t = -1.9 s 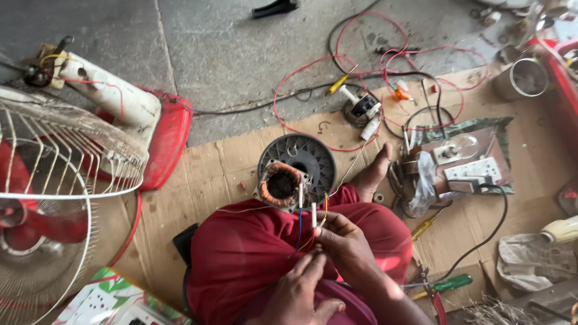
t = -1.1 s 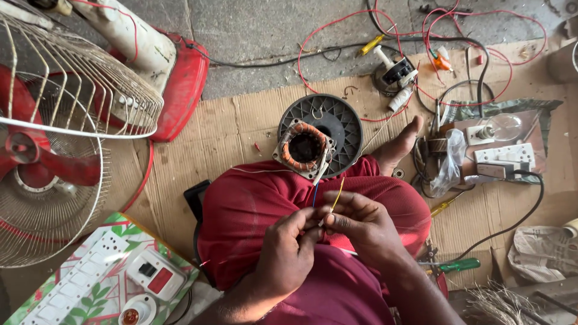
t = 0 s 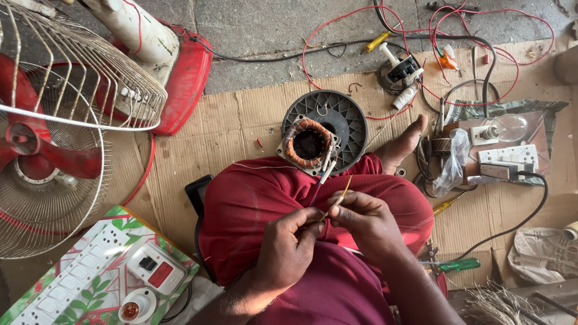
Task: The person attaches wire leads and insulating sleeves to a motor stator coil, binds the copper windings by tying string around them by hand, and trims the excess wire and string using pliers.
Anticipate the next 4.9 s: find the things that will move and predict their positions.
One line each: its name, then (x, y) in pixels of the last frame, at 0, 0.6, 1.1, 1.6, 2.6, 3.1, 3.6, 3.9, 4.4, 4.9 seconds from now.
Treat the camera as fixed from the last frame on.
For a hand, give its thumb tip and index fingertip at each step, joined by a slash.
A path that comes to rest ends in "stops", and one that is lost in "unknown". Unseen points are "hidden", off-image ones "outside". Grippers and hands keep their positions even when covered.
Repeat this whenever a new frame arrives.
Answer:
yellow wire lead with white sleeve: (336, 203) (334, 205) (329, 199) (330, 198) (332, 203) (328, 217) (329, 217) (329, 215) (337, 202) (338, 195)
left hand: (322, 224)/(328, 216) (320, 222)/(323, 214) (322, 211)/(323, 201) (328, 206)/(330, 196) (331, 215)/(329, 207) (325, 236)/(323, 235) (327, 238)/(324, 238) (327, 238)/(324, 238) (311, 205)/(300, 186) (311, 185)/(293, 169)
right hand: (338, 209)/(332, 202) (342, 202)/(338, 196) (357, 184)/(341, 183) (347, 186)/(337, 188) (348, 189)/(340, 191) (334, 211)/(325, 214) (335, 206)/(326, 212) (336, 205)/(325, 211) (347, 195)/(339, 190) (353, 181)/(344, 172)

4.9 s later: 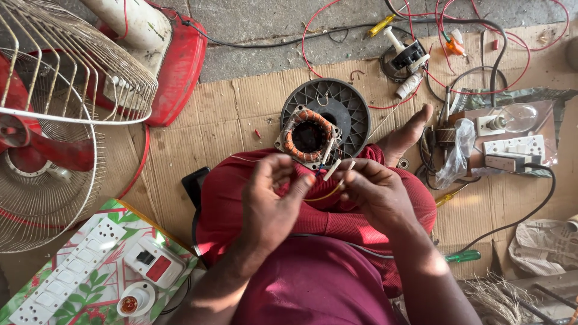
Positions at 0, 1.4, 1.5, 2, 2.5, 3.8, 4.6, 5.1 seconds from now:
motor stator with copper windings: (309, 137) (329, 134) (327, 135) (326, 132) (321, 134) (320, 134) (333, 130) (327, 124)
yellow wire lead with white sleeve: (337, 187) (317, 184) stops
large red-handled pliers: hidden hidden hidden hidden hidden hidden (484, 191) (444, 175)
left hand: (310, 178)/(292, 161) (300, 125)/(309, 131) (298, 127)/(309, 130) (301, 149)/(297, 148) (307, 177)/(307, 166) (306, 158)/(309, 168) (306, 128)/(307, 114) (309, 119)/(311, 111)
right hand: (353, 173)/(344, 164) (357, 144)/(349, 135) (355, 145)/(347, 136) (357, 149)/(354, 134) (341, 162)/(336, 142) (410, 204)/(422, 201) (481, 230)/(467, 205) (433, 202)/(431, 192)

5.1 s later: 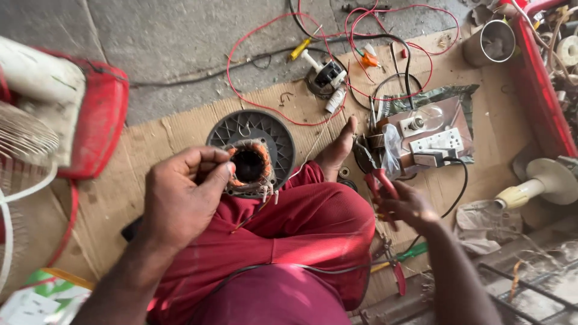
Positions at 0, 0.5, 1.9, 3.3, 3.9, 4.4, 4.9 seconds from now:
motor stator with copper windings: (248, 166) (252, 182) (265, 178) (268, 178) (266, 176) (261, 174) (260, 171)
large red-handled pliers: (378, 181) (366, 199) (363, 187) stops
flat wire cutter with red grips: (393, 263) (393, 263) (391, 232) (375, 231) (273, 176) (233, 173) (229, 175)
left hand: (230, 165)/(230, 156) (254, 161)/(247, 157) (268, 161)/(268, 158) (274, 159)/(272, 155) (269, 154)/(266, 151) (261, 153)/(259, 150) (265, 150)/(262, 150)
right hand: (382, 201)/(380, 191) (379, 223)/(377, 215) (386, 248)/(394, 248) (366, 255)/(373, 222) (321, 220)/(333, 228) (282, 219)/(290, 217) (280, 218)/(290, 221)

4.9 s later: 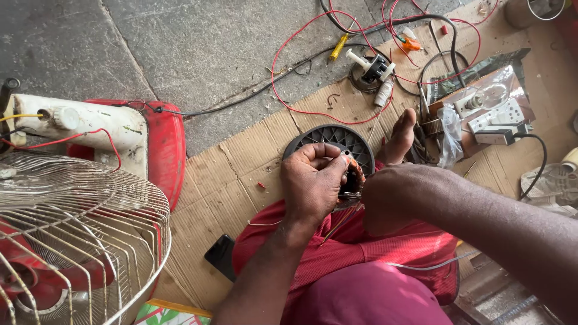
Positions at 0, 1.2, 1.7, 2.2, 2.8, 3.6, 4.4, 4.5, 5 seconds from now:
yellow wire lead with white sleeve: (340, 223) (340, 223) (340, 223) (340, 223) (371, 232) (390, 215) (396, 210) (398, 211) (384, 215)
flat wire cutter with red grips: (355, 196) (386, 177) (422, 178) (397, 196) (404, 218) (411, 201) (417, 193) (419, 194) (403, 211)
left hand: (345, 156)/(340, 155) (311, 157)/(305, 151) (265, 203)/(231, 179) (270, 211)/(236, 194) (369, 257)/(353, 229) (356, 241)/(353, 231) (352, 223)/(353, 216) (354, 222)/(355, 214) (362, 211)/(364, 202)
right hand: (380, 223)/(386, 223) (402, 227)/(423, 212) (396, 193)/(394, 194) (373, 216)/(368, 196) (392, 252)/(372, 226) (386, 217)/(380, 214) (393, 214)/(384, 214) (393, 216)/(384, 217) (384, 240)/(373, 226)

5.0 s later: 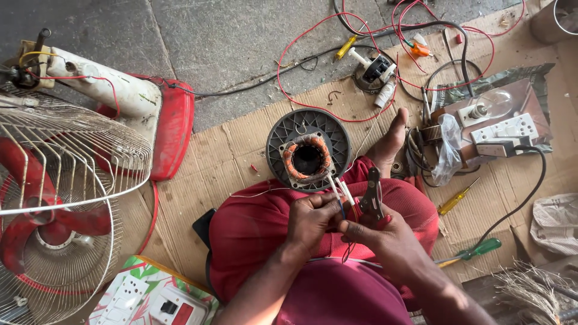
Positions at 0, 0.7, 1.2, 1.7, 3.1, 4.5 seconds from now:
yellow wire lead with white sleeve: (351, 201) (342, 190) stops
flat wire cutter with red grips: (371, 200) (350, 217) (331, 214) (335, 207) (332, 208) (329, 210)
left hand: (339, 200)/(343, 194) (318, 219)/(324, 222) (310, 213)/(316, 236) (314, 211)/(310, 234) (313, 214)/(305, 232) (319, 215)/(308, 232)
right hand: (345, 225)/(341, 211) (346, 247)/(346, 241) (337, 236)/(334, 238) (341, 226)/(340, 223) (343, 226)/(344, 223) (342, 225)/(343, 219)

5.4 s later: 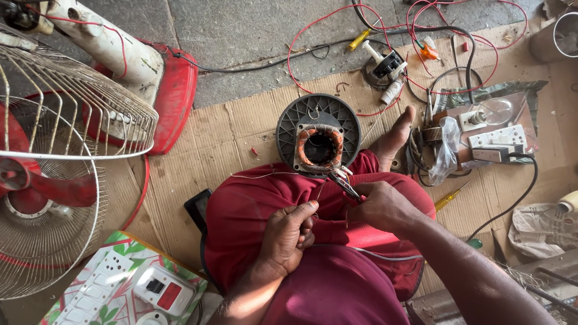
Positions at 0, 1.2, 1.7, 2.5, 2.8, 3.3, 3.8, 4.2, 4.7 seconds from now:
motor stator with copper windings: (320, 148) (320, 148) (320, 148) (320, 148) (320, 148) (323, 133) stops
yellow wire lead with white sleeve: (348, 176) (348, 176) (344, 187) (337, 164) (328, 160) (324, 149) (324, 148) (328, 148) (330, 151)
flat wire cutter with red grips: (348, 188) (407, 212) stops
left hand: (311, 205)/(302, 221) (249, 153)/(248, 143) (335, 187)/(332, 172) (325, 184)/(327, 174) (314, 172)/(314, 162) (312, 156)/(312, 152) (316, 156)/(317, 146) (318, 157)/(319, 148) (319, 157)/(321, 149)
right hand: (348, 213)/(351, 209) (380, 228)/(392, 196) (342, 160)/(352, 155) (336, 169)/(339, 176) (349, 162)/(349, 149) (336, 159)/(335, 145) (338, 160)/(335, 148) (354, 158)/(340, 145) (339, 156)/(335, 145)

